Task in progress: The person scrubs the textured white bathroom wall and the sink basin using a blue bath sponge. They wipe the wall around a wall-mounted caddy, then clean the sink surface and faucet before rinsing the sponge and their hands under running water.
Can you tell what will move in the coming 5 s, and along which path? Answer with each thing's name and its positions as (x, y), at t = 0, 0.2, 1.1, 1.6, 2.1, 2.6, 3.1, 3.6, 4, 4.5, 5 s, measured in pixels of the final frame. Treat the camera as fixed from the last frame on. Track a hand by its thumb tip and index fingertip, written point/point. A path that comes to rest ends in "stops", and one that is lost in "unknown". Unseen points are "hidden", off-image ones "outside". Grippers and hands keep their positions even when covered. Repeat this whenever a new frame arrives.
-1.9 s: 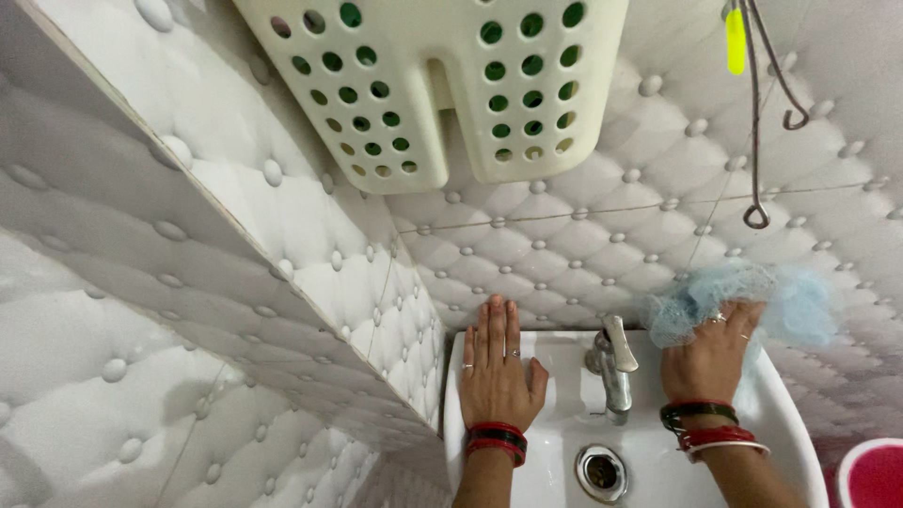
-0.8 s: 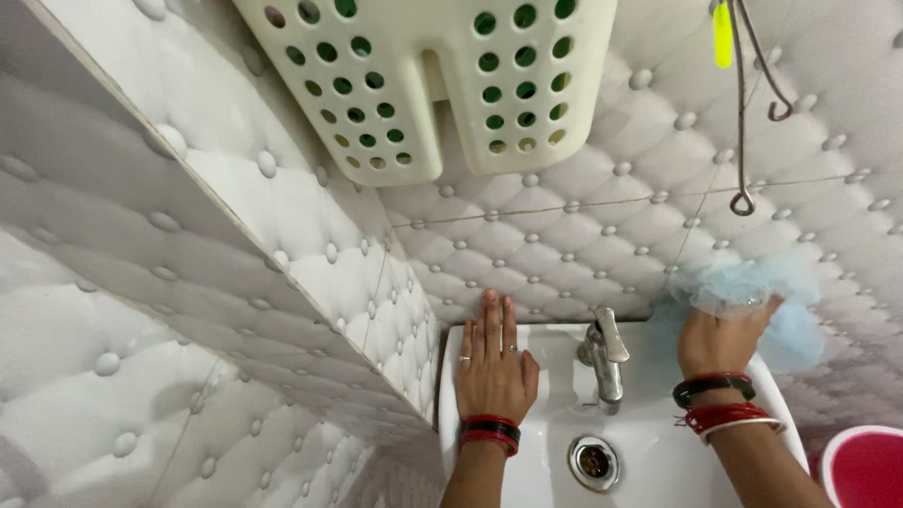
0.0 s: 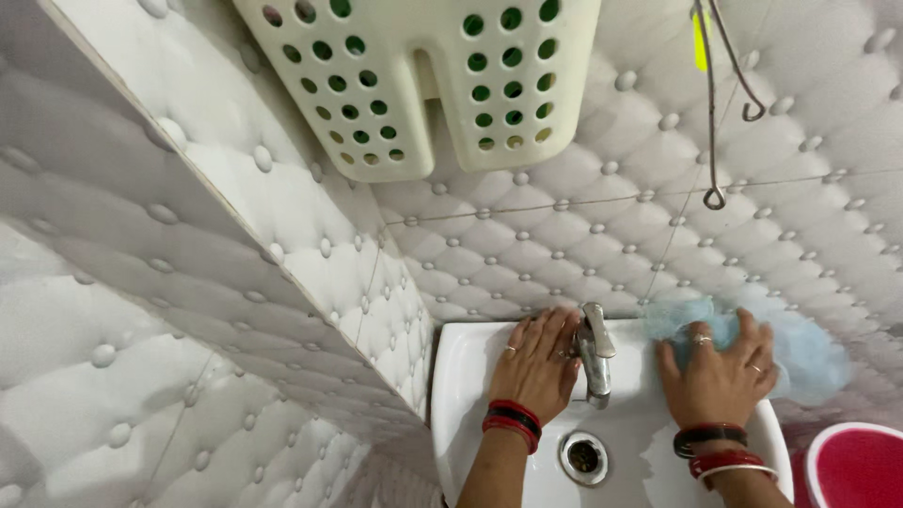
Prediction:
blue mesh bath sponge: (748, 336) (694, 321) (707, 265) (715, 266) (707, 249) (654, 297) (630, 283) (654, 273) (659, 272) (689, 318) (678, 281)
left hand: (573, 357)/(568, 310) (567, 357)/(567, 304) (566, 359)/(560, 300) (567, 360)/(562, 302) (565, 362)/(560, 307) (563, 362)/(559, 328) (568, 363)/(549, 308) (566, 359)/(548, 299) stops
right hand: (659, 349)/(680, 335) (663, 348)/(660, 322) (649, 284)/(653, 259) (653, 287)/(668, 253) (640, 275)/(643, 245) (638, 338)/(602, 313) (619, 322)/(581, 282) (645, 318)/(632, 303) (629, 312)/(625, 298) (623, 364)/(653, 324) (703, 280)/(723, 246)

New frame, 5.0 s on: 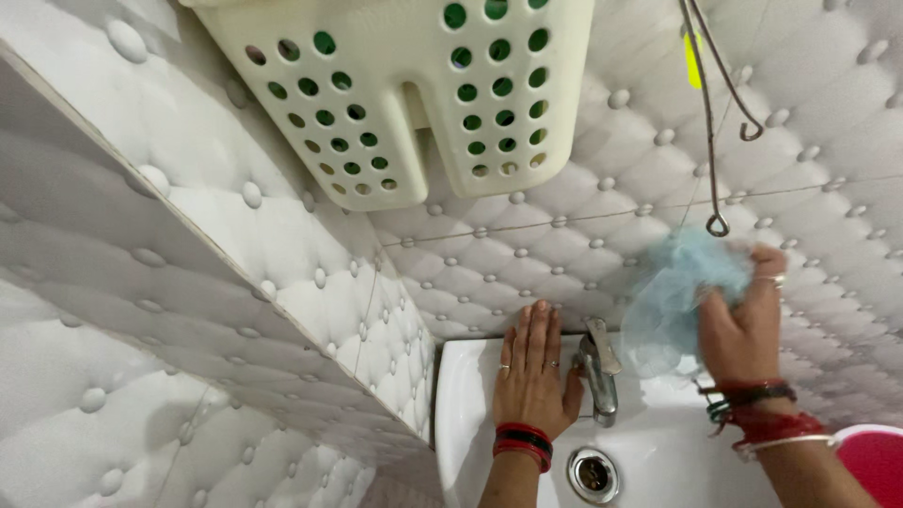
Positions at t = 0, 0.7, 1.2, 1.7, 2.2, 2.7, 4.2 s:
blue mesh bath sponge: (684, 294) (681, 279) (698, 259) (695, 263) (716, 303) (695, 311) (742, 241)
right hand: (710, 293)/(729, 257) (613, 312)/(685, 255) (699, 280)/(715, 244) (648, 279)/(667, 252) (726, 277)/(763, 286) (701, 292)/(729, 294) (666, 263)/(682, 249)

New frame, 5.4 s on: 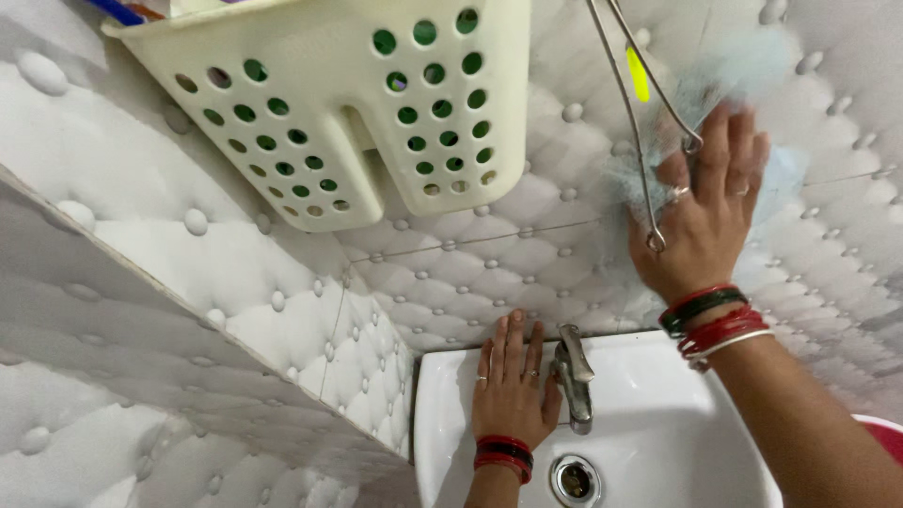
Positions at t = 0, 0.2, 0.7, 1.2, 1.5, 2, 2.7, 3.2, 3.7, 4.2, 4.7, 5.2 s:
blue mesh bath sponge: (713, 148) (788, 140) (769, 112) (705, 298) (733, 245) (680, 338) (633, 368) (642, 383) (638, 384) (624, 398) (645, 398) (680, 395)
left hand: (550, 379)/(533, 321) (549, 380)/(533, 322) (550, 378)/(534, 322) (549, 378)/(533, 322) (547, 382)/(531, 322) (551, 380)/(535, 322) (550, 382)/(534, 322) (551, 379)/(535, 322) (549, 383)/(534, 323) (551, 386)/(535, 332) (550, 391)/(525, 344) (549, 395)/(525, 350)
right hand: (637, 185)/(681, 128) (755, 152)/(840, 118) (724, 149)/(802, 90) (786, 248)/(821, 270) (768, 224)/(834, 226) (649, 339)/(691, 342) (603, 376)/(621, 351) (603, 399)/(618, 390) (602, 401)/(622, 378) (580, 417)/(592, 383) (606, 424)/(618, 397) (621, 406)/(650, 400)

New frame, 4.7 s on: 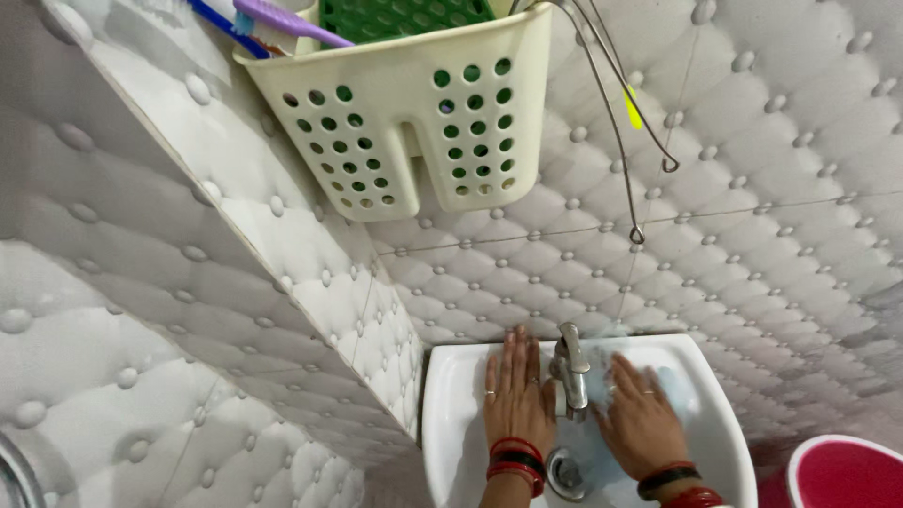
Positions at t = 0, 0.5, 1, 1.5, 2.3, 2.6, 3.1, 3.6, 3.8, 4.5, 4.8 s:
blue mesh bath sponge: (635, 388) (666, 385) (680, 379) (670, 371) (688, 371) (627, 383) (635, 384) (629, 371) (668, 360) (609, 405) (598, 418)
left hand: (551, 378)/(530, 336) (550, 381)/(530, 341) (557, 385)/(535, 345) (559, 384)/(539, 345) (564, 382)/(544, 342) (560, 379)/(541, 341) (565, 384)/(541, 343) (563, 390)/(539, 345) (561, 391)/(537, 346) (560, 390)/(538, 345) (568, 385)/(539, 348)
right hand: (600, 410)/(612, 387) (614, 394)/(640, 391) (628, 386)/(662, 374) (620, 384)/(646, 376) (638, 375)/(674, 340) (594, 406)/(608, 382) (598, 407)/(615, 385) (610, 386)/(601, 352) (640, 380)/(640, 351) (579, 425)/(586, 390) (571, 433)/(573, 406)

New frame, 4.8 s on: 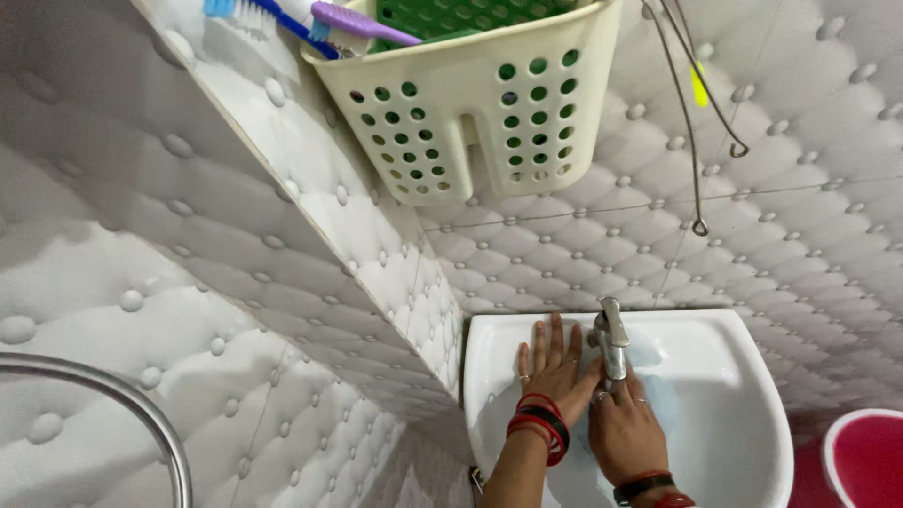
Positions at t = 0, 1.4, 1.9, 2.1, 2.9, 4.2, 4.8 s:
blue mesh bath sponge: (631, 392) (665, 354) (674, 358) (711, 352) (672, 433) (631, 468) (624, 455)
left hand: (603, 361)/(574, 324) (602, 384)/(579, 322) (603, 383)/(578, 324) (603, 385)/(579, 325) (590, 411)/(579, 341) (635, 436)/(598, 401) (632, 486)/(629, 460)
right hand: (604, 405)/(605, 381) (636, 367)/(645, 329) (634, 383)/(644, 337) (678, 390)/(683, 341) (677, 475)/(673, 449) (620, 482)/(619, 471) outside/(619, 488)

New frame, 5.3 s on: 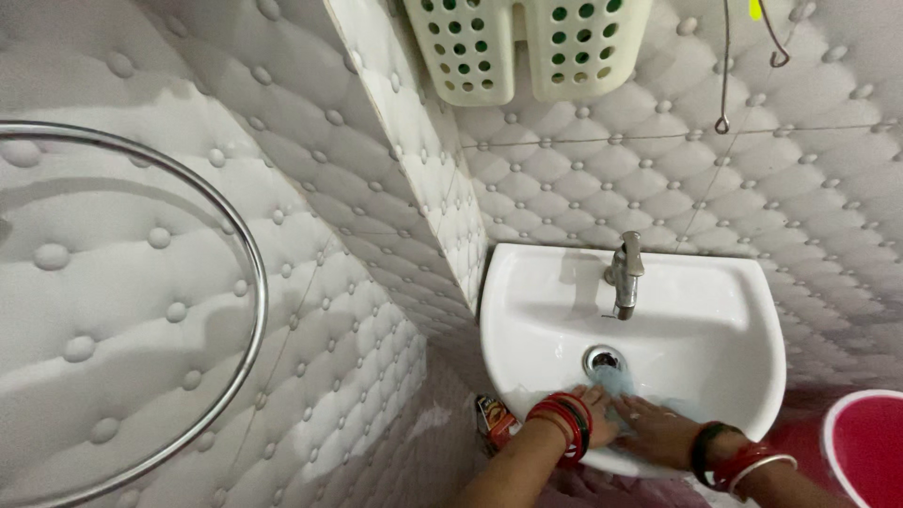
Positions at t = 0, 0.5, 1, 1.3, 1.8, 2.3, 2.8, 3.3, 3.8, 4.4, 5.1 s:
blue mesh bath sponge: (621, 395) (617, 390) (609, 386) (631, 389) (659, 380) (682, 371) (693, 368) (713, 284) (704, 281) (722, 293) (724, 277)
left hand: (612, 434)/(610, 416) (605, 421)/(601, 390) (596, 417)/(588, 384) (622, 428)/(614, 389) (644, 419)/(631, 376) (666, 412)/(648, 359) (669, 406)/(665, 362) (683, 316)/(680, 280) (680, 323)/(674, 276) (699, 331)/(702, 274) (698, 312)/(697, 260)
right hand: (630, 453)/(618, 438) (616, 449)/(600, 427) (601, 444)/(590, 423) (630, 443)/(626, 405) (660, 425)/(650, 382) (679, 406)/(669, 367) (700, 391)/(686, 373) (703, 322)/(700, 274) (696, 325)/(699, 282) (707, 329)/(722, 285) (710, 315)/(721, 273)

